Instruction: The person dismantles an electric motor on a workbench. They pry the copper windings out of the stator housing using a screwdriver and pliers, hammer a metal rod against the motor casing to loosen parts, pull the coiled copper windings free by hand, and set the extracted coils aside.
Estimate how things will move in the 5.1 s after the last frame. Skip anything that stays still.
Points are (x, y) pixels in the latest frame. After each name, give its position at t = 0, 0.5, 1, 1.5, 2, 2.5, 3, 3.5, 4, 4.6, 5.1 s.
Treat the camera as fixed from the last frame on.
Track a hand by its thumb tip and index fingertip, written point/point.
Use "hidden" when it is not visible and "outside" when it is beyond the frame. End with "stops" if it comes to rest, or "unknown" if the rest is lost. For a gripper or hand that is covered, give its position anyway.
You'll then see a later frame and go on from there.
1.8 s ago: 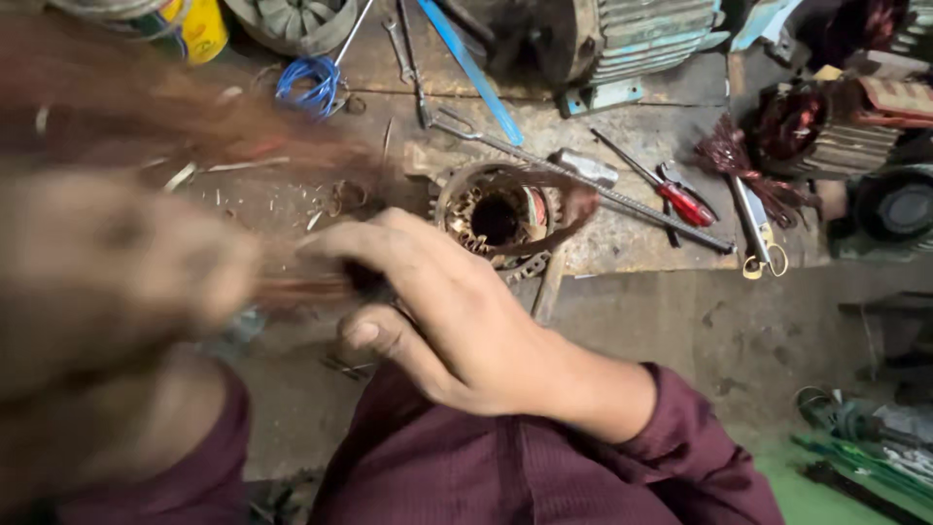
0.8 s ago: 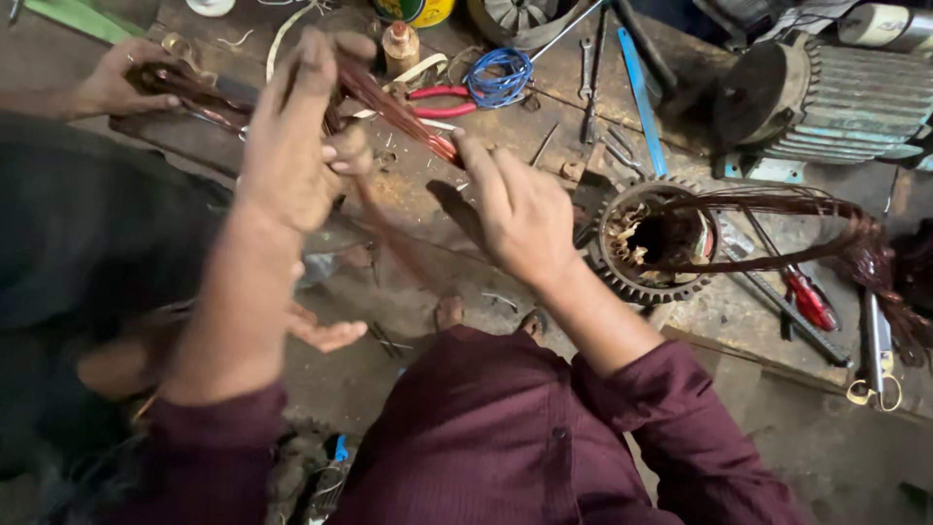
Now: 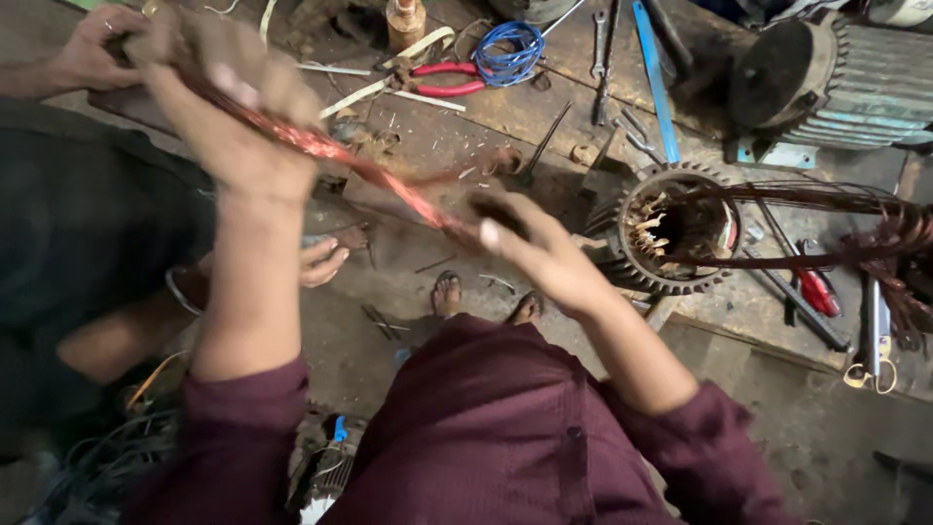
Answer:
copper wire coil: (343, 157) (282, 90) (460, 75) (460, 75) hidden hidden hidden hidden hidden hidden hidden
copper wire coil: (809, 227) (809, 227) (818, 251) (796, 237) (703, 146) (822, 57) (595, 169) (544, 100) (517, 147) (496, 203) (533, 290)
round finned stator housing: (675, 229) (675, 229) (684, 227) (668, 222) (657, 223) (734, 216) (669, 241) (680, 228) stops
left hand: (153, 22)/(229, 99) outside/(169, 4) (668, 249)/(672, 232) (684, 281)/(693, 263) (677, 278)/(693, 262) (627, 166)/(609, 173) (662, 273)/(636, 246) (581, 237)/(556, 204) (438, 125)/(464, 141) (401, 174)/(444, 125) (323, 262)/(375, 285)
right hand: (488, 227)/(469, 207) (584, 320)/(581, 292) (823, 329)/(783, 300) (794, 278)/(732, 279) (711, 203)/(683, 250) (822, 161)/(762, 149) (650, 181)/(659, 206) (686, 51)/(720, 95) (536, 225)/(538, 155) (474, 259)/(491, 202) (526, 197)/(469, 245)

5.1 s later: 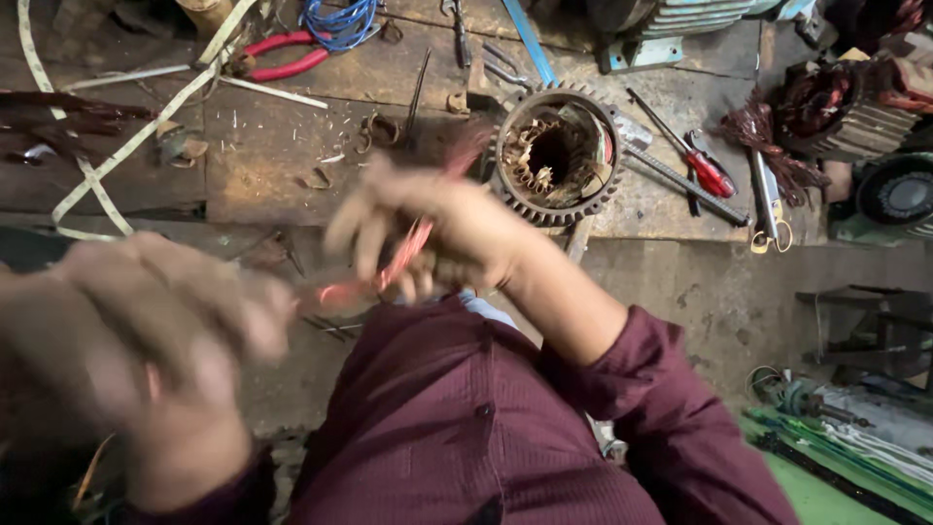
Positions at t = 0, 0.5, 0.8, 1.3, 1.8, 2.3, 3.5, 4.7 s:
copper wire coil: (372, 277) (294, 151) (160, 143) hidden hidden hidden hidden hidden
round finned stator housing: (554, 153) (554, 153) (554, 153) (554, 153) (543, 176) (543, 175) (549, 169) (542, 166)
left hand: (73, 332)/(170, 334) (299, 180)/(333, 158) (113, 96)/(113, 82) (317, 100)/(298, 91) (535, 147)/(500, 157) (531, 145)/(513, 147) (547, 139)/(550, 95) (527, 169)/(522, 147)
right hand: (364, 165)/(322, 237) (363, 230)/(355, 160) (488, 267)/(486, 225) (600, 269)/(606, 254) (603, 213)/(599, 217) (610, 190)/(608, 210) (573, 238)/(609, 198) (590, 227)/(620, 197)

